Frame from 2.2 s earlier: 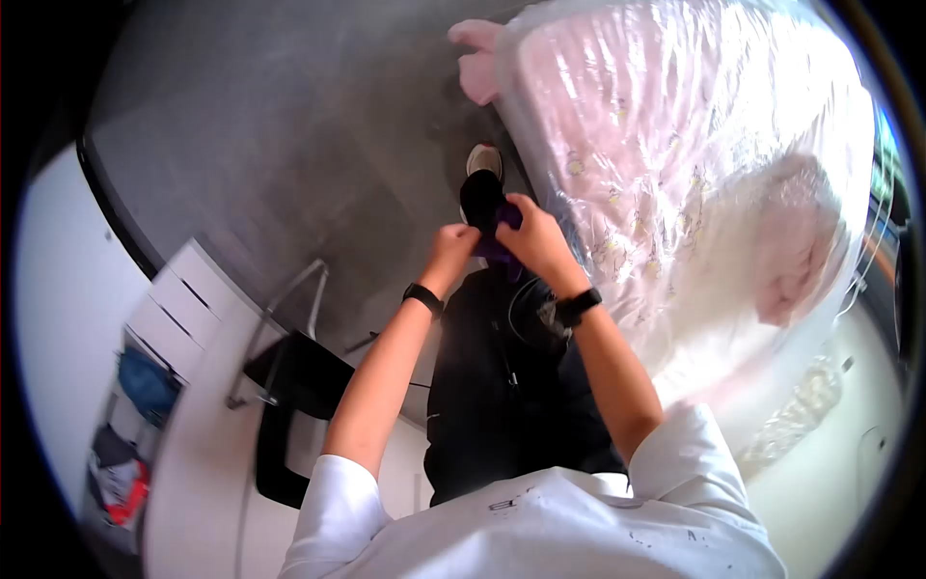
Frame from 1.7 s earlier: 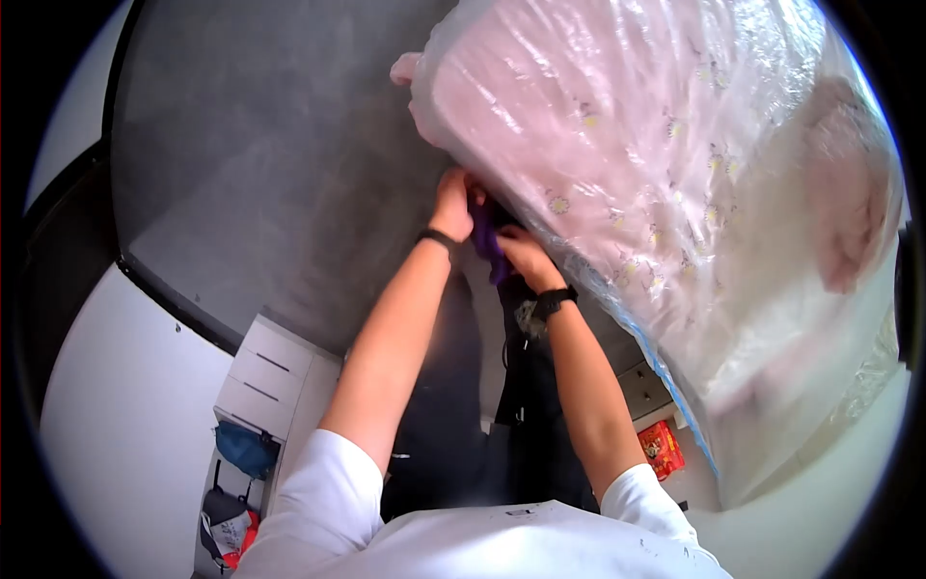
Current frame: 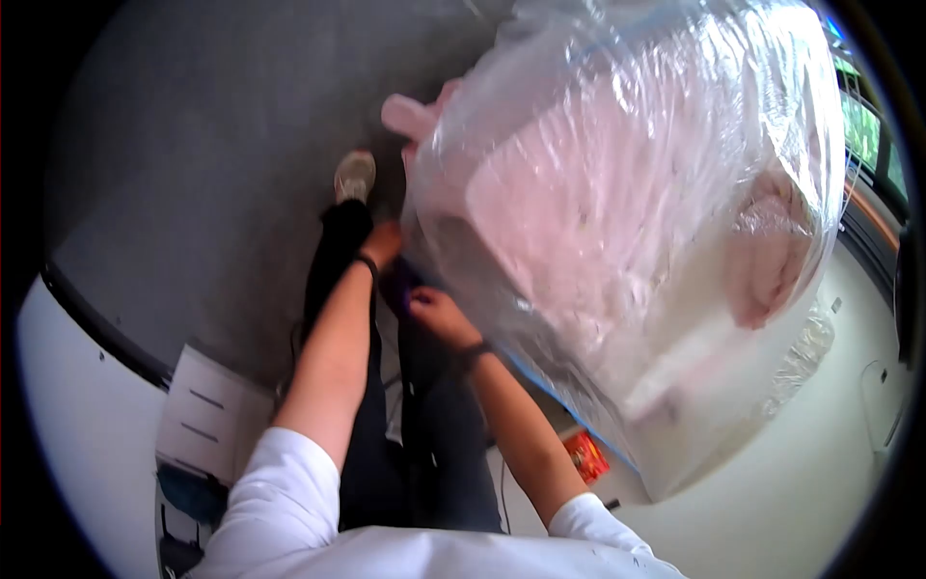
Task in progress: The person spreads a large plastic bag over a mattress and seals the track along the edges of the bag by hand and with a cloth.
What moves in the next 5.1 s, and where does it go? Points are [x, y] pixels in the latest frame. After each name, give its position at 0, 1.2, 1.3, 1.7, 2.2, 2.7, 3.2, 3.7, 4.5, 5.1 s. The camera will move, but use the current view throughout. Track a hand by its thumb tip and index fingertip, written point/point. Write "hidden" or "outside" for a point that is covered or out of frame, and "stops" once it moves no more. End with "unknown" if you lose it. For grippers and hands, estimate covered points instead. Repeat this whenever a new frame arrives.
clear plastic sheet with blue edging: [629, 232] [629, 232] [629, 232] [653, 270] [638, 315] [651, 328] [658, 356] [657, 377] [634, 400] [629, 411]
purple cloth: [402, 284] [545, 385] [556, 401] [550, 383] [565, 394] [577, 403] hidden hidden [597, 449] [590, 453]
left hand: [399, 232]/[404, 228] [561, 360]/[553, 363] [568, 381]/[563, 384] [576, 375]/[579, 360] [548, 419]/[543, 410] [585, 401]/[581, 393] [579, 423]/[579, 417] [592, 438]/[591, 432] [602, 445]/[603, 439] [595, 449]/[595, 445]
right hand: [412, 305]/[408, 298] [570, 377]/[565, 366] [574, 399]/[572, 389] [570, 422]/[566, 413] [568, 412]/[561, 404] [585, 427]/[582, 423] [584, 441]/[581, 437] [594, 450]/[594, 446] [619, 455]/[621, 454] [630, 463]/[630, 461]

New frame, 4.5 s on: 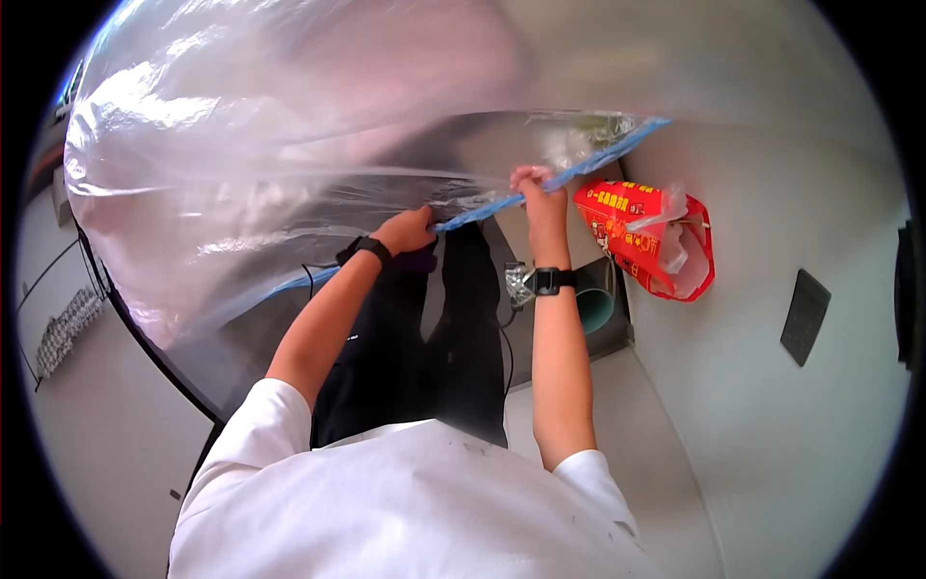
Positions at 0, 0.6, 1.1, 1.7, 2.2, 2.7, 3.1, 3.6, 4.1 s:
clear plastic sheet with blue edging: [376, 109] [366, 142] [425, 96] [438, 109] [448, 106] outside outside [265, 17] [221, 9]
purple cloth: [417, 258] [436, 274] hidden hidden [439, 246] hidden hidden hidden [328, 450]
left hand: [434, 232]/[427, 221] [444, 253]/[434, 248] [441, 255]/[430, 255] [440, 236]/[433, 236] [442, 226]/[435, 227] [448, 279]/[443, 278] [413, 268]/[405, 263] [396, 392]/[382, 377] [342, 427]/[324, 415]
right hand: [521, 178]/[518, 170] [619, 132]/[632, 125] [724, 90]/[739, 96] [689, 87]/[689, 80] [692, 84]/[698, 74] [750, 133]/[736, 126] [883, 196]/[876, 204] unknown

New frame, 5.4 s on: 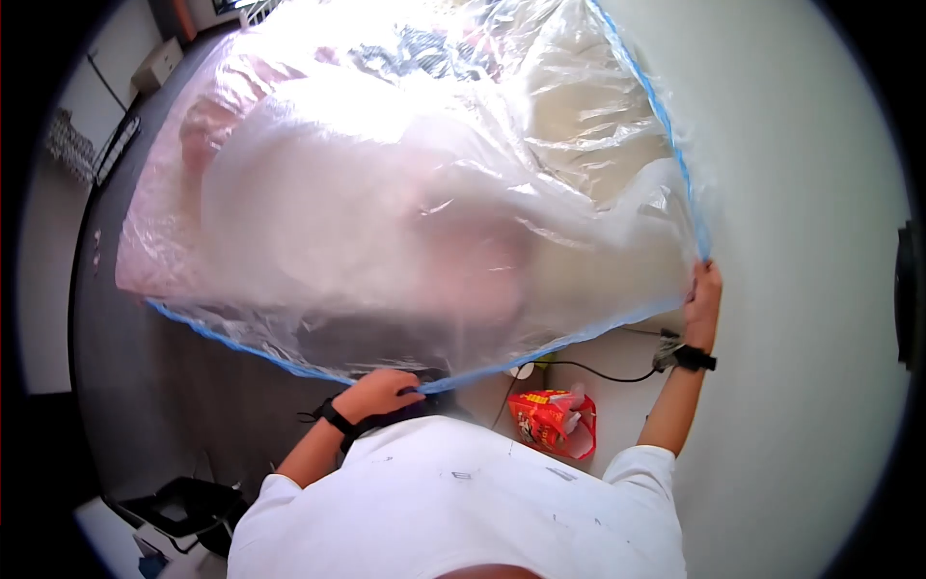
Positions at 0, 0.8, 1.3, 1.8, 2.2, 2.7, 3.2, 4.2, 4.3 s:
clear plastic sheet with blue edging: [412, 188] [357, 233] [435, 335] [433, 448] [446, 517] [294, 88] stops
purple cloth: [398, 411] [373, 437] [452, 517] [470, 550] outside [500, 552] [504, 523] [446, 445] [420, 417]
left hand: [421, 398]/[413, 391] [392, 415]/[389, 405] [477, 489]/[467, 501] [470, 527]/[468, 532] outside/[463, 571] [516, 530]/[507, 534] [517, 490]/[514, 500] [450, 448]/[447, 430] [423, 422]/[415, 402]
right hand: [696, 259]/[695, 265] [498, 377]/[493, 387] [557, 472]/[556, 475] [549, 514]/[550, 518] [564, 538]/[568, 545] [563, 577]/[571, 577] [533, 523]/[535, 510] [447, 443]/[450, 420] [424, 412]/[424, 392]

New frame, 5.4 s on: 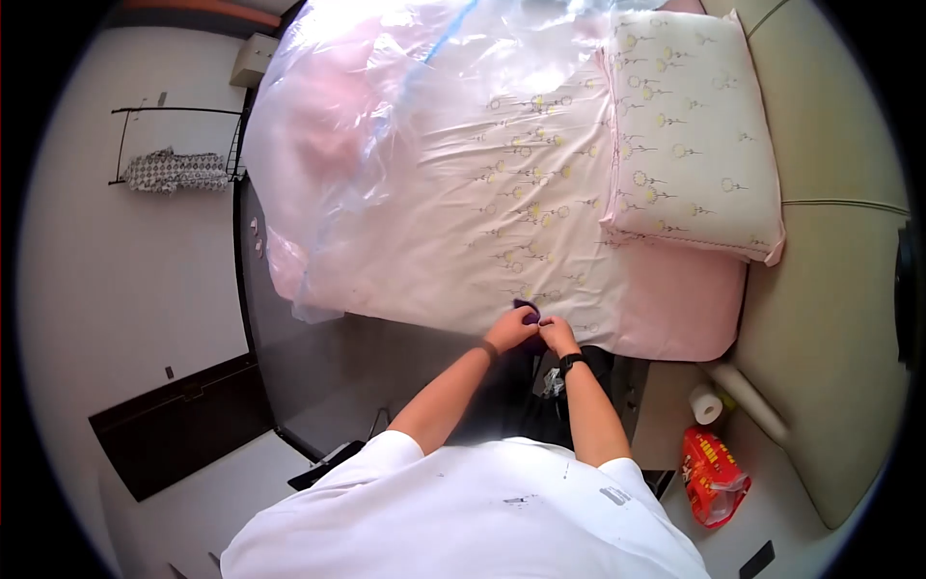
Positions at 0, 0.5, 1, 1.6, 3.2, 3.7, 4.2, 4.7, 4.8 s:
clear plastic sheet with blue edging: [376, 101] [376, 101] [330, 165] [304, 202] outside [384, 556] outside [416, 534] outside
purple cloth: [530, 324] [429, 268] [412, 297] [384, 293] outside [486, 495] [475, 535] [458, 522] [409, 527]
left hand: [536, 324]/[533, 314] [431, 258]/[436, 268] [412, 294]/[418, 301] [388, 302]/[402, 300] outside [470, 486]/[468, 481] [470, 532]/[461, 526] [442, 516]/[446, 515] [381, 521]/[391, 523]
right hand: [537, 329]/[540, 325] [442, 179]/[444, 178] [374, 114]/[376, 100] [379, 361]/[376, 358] outside [518, 527]/[519, 526] [599, 535]/[601, 538] [628, 440]/[640, 429] [627, 491]/[648, 478]

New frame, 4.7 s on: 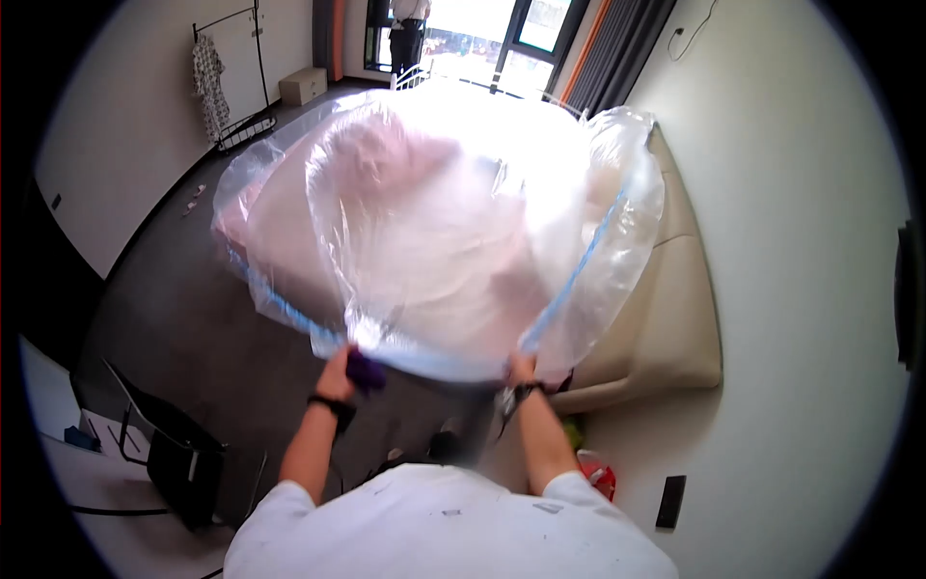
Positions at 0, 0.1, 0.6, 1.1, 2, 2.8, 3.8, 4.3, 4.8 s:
clear plastic sheet with blue edging: [441, 224] [439, 213] [444, 243] [456, 204] [489, 196] [505, 235] [495, 240] [499, 245] [464, 278]
purple cloth: [365, 372] [348, 313] [387, 417] [388, 294] [450, 330] hidden [428, 410] [391, 389] [374, 451]
left hand: [357, 353]/[357, 358] [330, 289]/[336, 299] [380, 389]/[382, 397] [382, 275]/[387, 279] [446, 307]/[450, 313] [501, 414]/[499, 408] [433, 397]/[428, 403] [391, 374]/[387, 382] [368, 427]/[370, 434]
right hand: [511, 352]/[518, 349] [536, 296]/[546, 291] [572, 392]/[582, 387] [610, 284]/[613, 284] [609, 318]/[607, 324] [659, 393]/[655, 403] [652, 404]/[651, 415] [744, 344]/[739, 366] [680, 394]/[677, 410]

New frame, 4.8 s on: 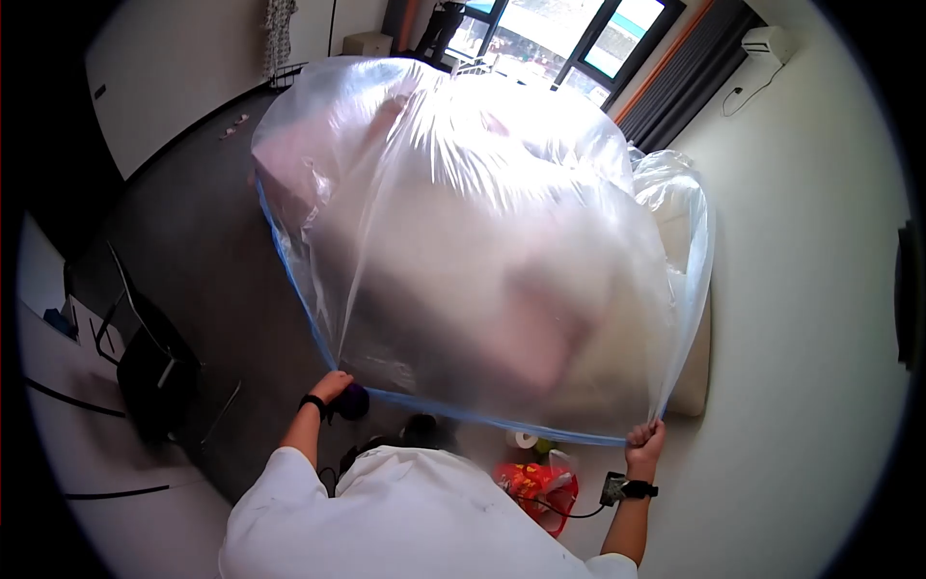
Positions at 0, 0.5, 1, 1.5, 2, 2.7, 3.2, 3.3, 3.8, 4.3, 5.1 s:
clear plastic sheet with blue edging: [485, 253] [455, 255] [461, 267] [478, 272] [506, 280] [476, 348] [495, 338] [496, 335] [502, 326] [453, 333] [487, 265]
purple cloth: [350, 401] [369, 420] [384, 434] [398, 436] [363, 386] [405, 349] [420, 335] [419, 334] [399, 336] [432, 354] [485, 336]
left hand: [351, 376]/[351, 384] [369, 398]/[367, 398] [386, 417]/[380, 405] [395, 427]/[389, 414] [373, 376]/[370, 366] [402, 330]/[403, 329] [423, 324]/[423, 326] [412, 338]/[419, 324] [403, 333]/[401, 326] [438, 350]/[437, 354] [495, 335]/[491, 339]
right hand: [659, 417]/[653, 431] [614, 421]/[610, 431] [571, 426]/[568, 434] [507, 418]/[506, 425] [556, 422]/[551, 430] [524, 422]/[522, 425] [532, 394]/[529, 396] [531, 392]/[529, 394] [535, 372]/[530, 371] [537, 380]/[532, 379] [562, 356]/[556, 356]

